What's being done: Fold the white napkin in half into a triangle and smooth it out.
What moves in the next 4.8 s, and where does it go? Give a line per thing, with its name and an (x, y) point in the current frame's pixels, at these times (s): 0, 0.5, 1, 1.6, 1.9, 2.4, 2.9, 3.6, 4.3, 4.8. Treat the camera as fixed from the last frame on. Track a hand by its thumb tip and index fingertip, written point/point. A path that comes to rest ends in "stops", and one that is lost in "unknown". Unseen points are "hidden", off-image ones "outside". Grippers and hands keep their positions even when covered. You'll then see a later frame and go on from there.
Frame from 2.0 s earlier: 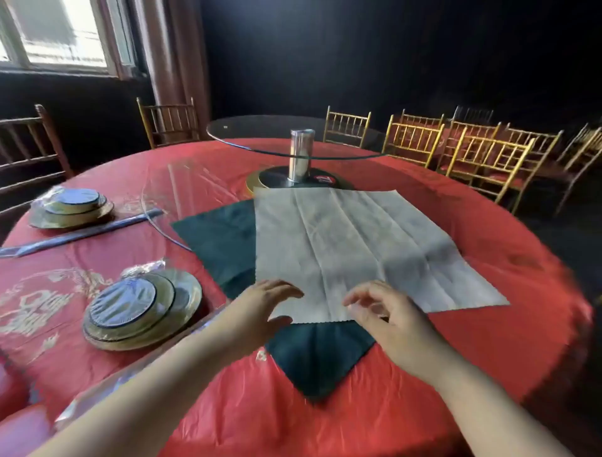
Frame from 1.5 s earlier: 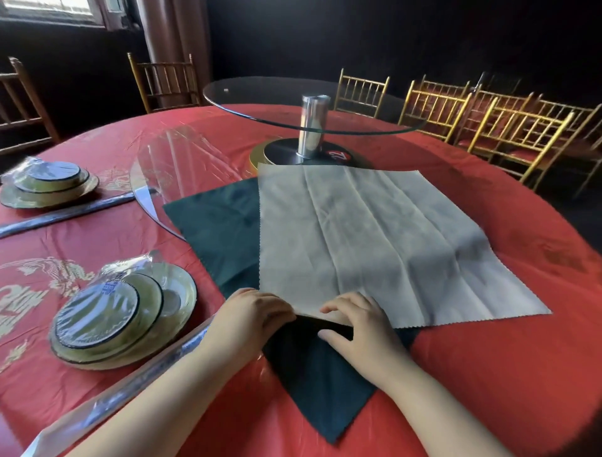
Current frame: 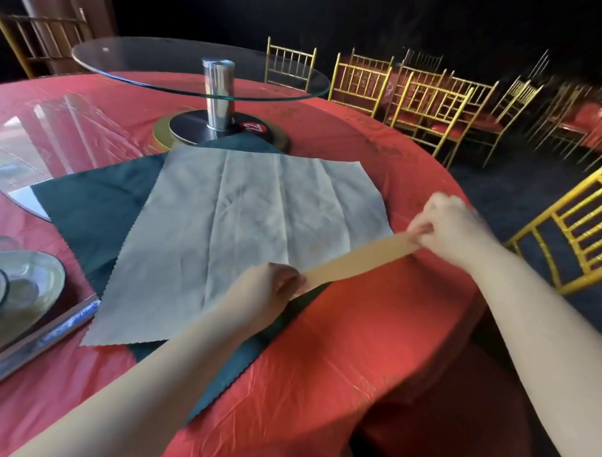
white cloth napkin: (252, 224) (228, 219) (222, 208) (267, 250) (292, 279) (288, 278) (281, 277) (278, 270) (274, 265) (265, 263)
left hand: (302, 272)/(297, 289) (166, 208)/(158, 228) (211, 252)/(197, 235) (173, 309)/(196, 316) (153, 339)/(185, 336) (205, 332)/(209, 324) (208, 324)/(208, 312) (204, 320)/(211, 294) (210, 322)/(192, 300) (193, 343)/(186, 299)
right hand: (414, 235)/(404, 238) (249, 181)/(250, 151) (277, 219)/(272, 209) (327, 277)/(330, 280) (326, 318)/(330, 320) (297, 228)/(301, 219) (284, 227)/(287, 225) (322, 192)/(318, 189) (257, 211)/(264, 199) (238, 220)/(242, 190)

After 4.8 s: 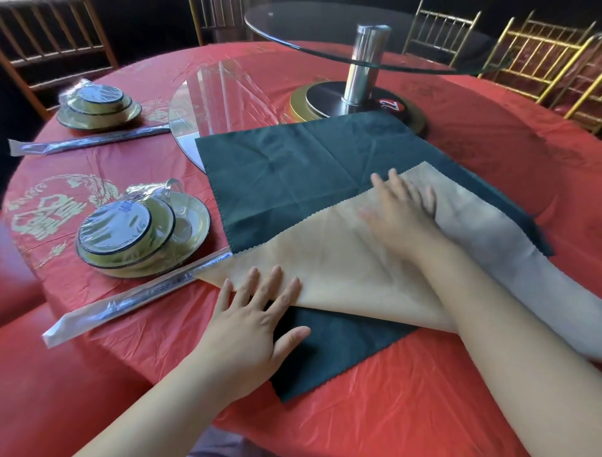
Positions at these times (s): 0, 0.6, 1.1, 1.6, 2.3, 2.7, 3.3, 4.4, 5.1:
white cloth napkin: (395, 264) (417, 262) (413, 263) (423, 267) (415, 258) (414, 253) (411, 253) (406, 251) (416, 272)
left hand: (309, 325)/(301, 275) (279, 318)/(274, 260) (265, 339)/(246, 257) (326, 293)/(325, 249) (426, 310)/(447, 266) (447, 318)/(450, 278) (518, 341)/(532, 299) (578, 363)/(578, 358) (582, 371)/(566, 381)
right hand: (364, 206)/(375, 174) (316, 279)/(327, 241) (308, 290)/(314, 247) (319, 327)/(313, 286) (438, 355)/(428, 305) (535, 374)/(513, 319) (576, 369)/(575, 326) outside outside

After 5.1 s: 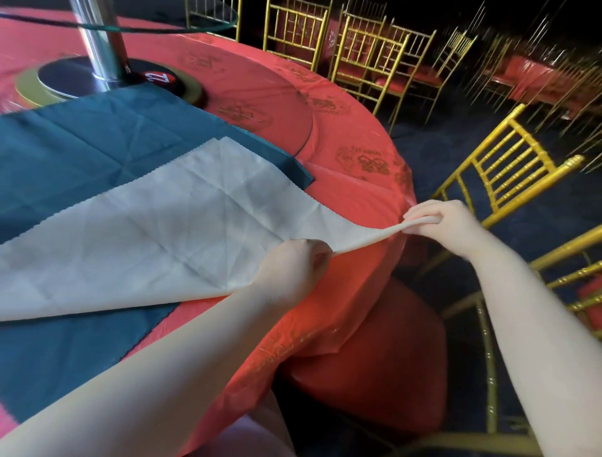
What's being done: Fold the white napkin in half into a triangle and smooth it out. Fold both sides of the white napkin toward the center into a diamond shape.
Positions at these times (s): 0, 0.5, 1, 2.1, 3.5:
white cloth napkin: (193, 231) (205, 240) (191, 240) (181, 240) (197, 241)
left hand: (320, 255)/(317, 266) (284, 260)/(282, 239) (243, 274)/(233, 238) (244, 285)/(242, 254) (256, 294)/(241, 239)
right hand: (402, 232)/(401, 223) (333, 164)/(329, 160) (269, 160)/(274, 159) (240, 158)/(243, 155) (317, 220)/(314, 194)

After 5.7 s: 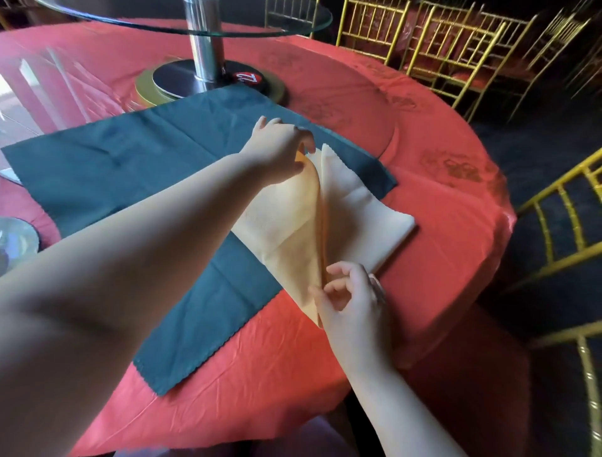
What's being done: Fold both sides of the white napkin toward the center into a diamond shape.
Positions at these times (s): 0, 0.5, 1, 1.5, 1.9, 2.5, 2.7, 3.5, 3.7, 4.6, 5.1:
left hand: (299, 158)/(311, 147) (314, 155)/(302, 130) (307, 155)/(307, 141) (317, 152)/(304, 128) (305, 246)/(312, 210) (305, 275)/(318, 233) (302, 273)/(317, 235) (296, 263)/(304, 214) (336, 284)/(337, 238) (351, 316)/(342, 254) (348, 317)/(341, 256)

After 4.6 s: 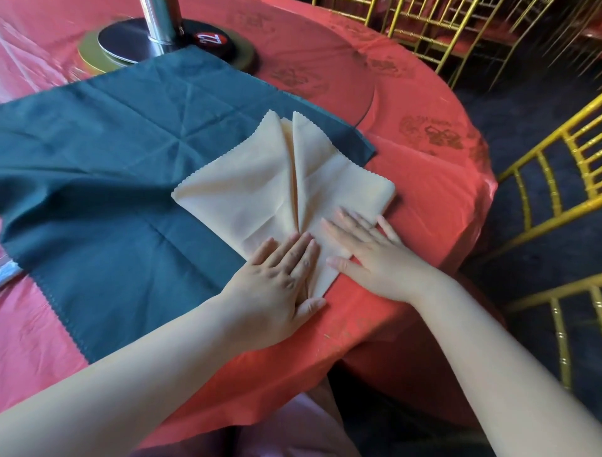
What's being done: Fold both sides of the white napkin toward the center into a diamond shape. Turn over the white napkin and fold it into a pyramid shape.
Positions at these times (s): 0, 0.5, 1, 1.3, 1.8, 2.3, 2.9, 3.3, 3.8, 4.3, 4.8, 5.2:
white cloth napkin: (290, 200) (289, 202) (287, 198) (286, 200) (289, 204) (284, 201) (274, 212) (267, 226) (246, 260) (232, 283) (238, 306) (233, 302)
left hand: (328, 295)/(319, 231) (326, 297)/(318, 232) (286, 252)/(279, 199) (199, 242)/(219, 194) (276, 289)/(293, 262) (288, 282)/(302, 251) (281, 259)/(251, 264) (264, 194)/(240, 188) unknown
right hand: (328, 259)/(323, 215) (365, 203)/(363, 176) (297, 289)/(278, 247) (297, 290)/(276, 242) (325, 297)/(311, 274) (310, 254)/(299, 250) (295, 274)/(292, 259) (280, 205)/(267, 195) unknown

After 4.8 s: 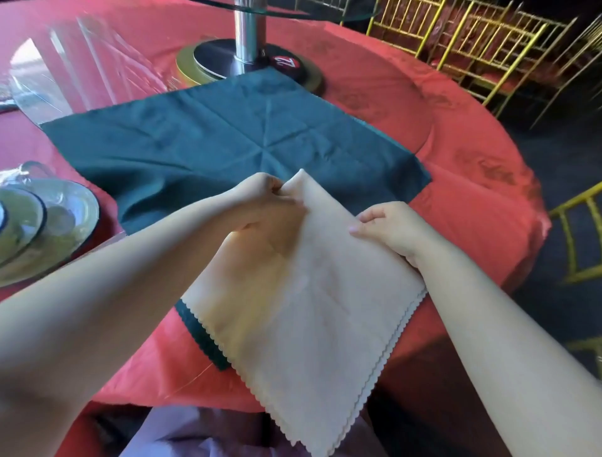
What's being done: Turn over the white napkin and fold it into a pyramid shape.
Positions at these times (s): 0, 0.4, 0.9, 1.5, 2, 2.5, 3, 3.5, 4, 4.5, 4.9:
white cloth napkin: (303, 302) (299, 297) (306, 299) (306, 308) (307, 317) (306, 316) (305, 308) (304, 310) (301, 308) (302, 312) (299, 314)
left hand: (300, 199)/(288, 207) (263, 208)/(257, 211) (259, 211)/(263, 211) (283, 201)/(290, 178) (322, 229)/(323, 195) (320, 228)/(323, 193) (284, 252)/(277, 212) (252, 299)/(249, 232) (278, 401)/(298, 342) (279, 411)/(294, 358) (281, 401)/(272, 381)
right hand: (347, 232)/(351, 228) (346, 234)/(351, 223) (345, 240)/(355, 219) (313, 263)/(325, 217) (323, 244)/(337, 211) (375, 281)/(391, 245) (298, 237)/(303, 204) (296, 237)/(302, 206) (338, 420)/(301, 326) (344, 421)/(306, 323) (341, 418)/(310, 328)

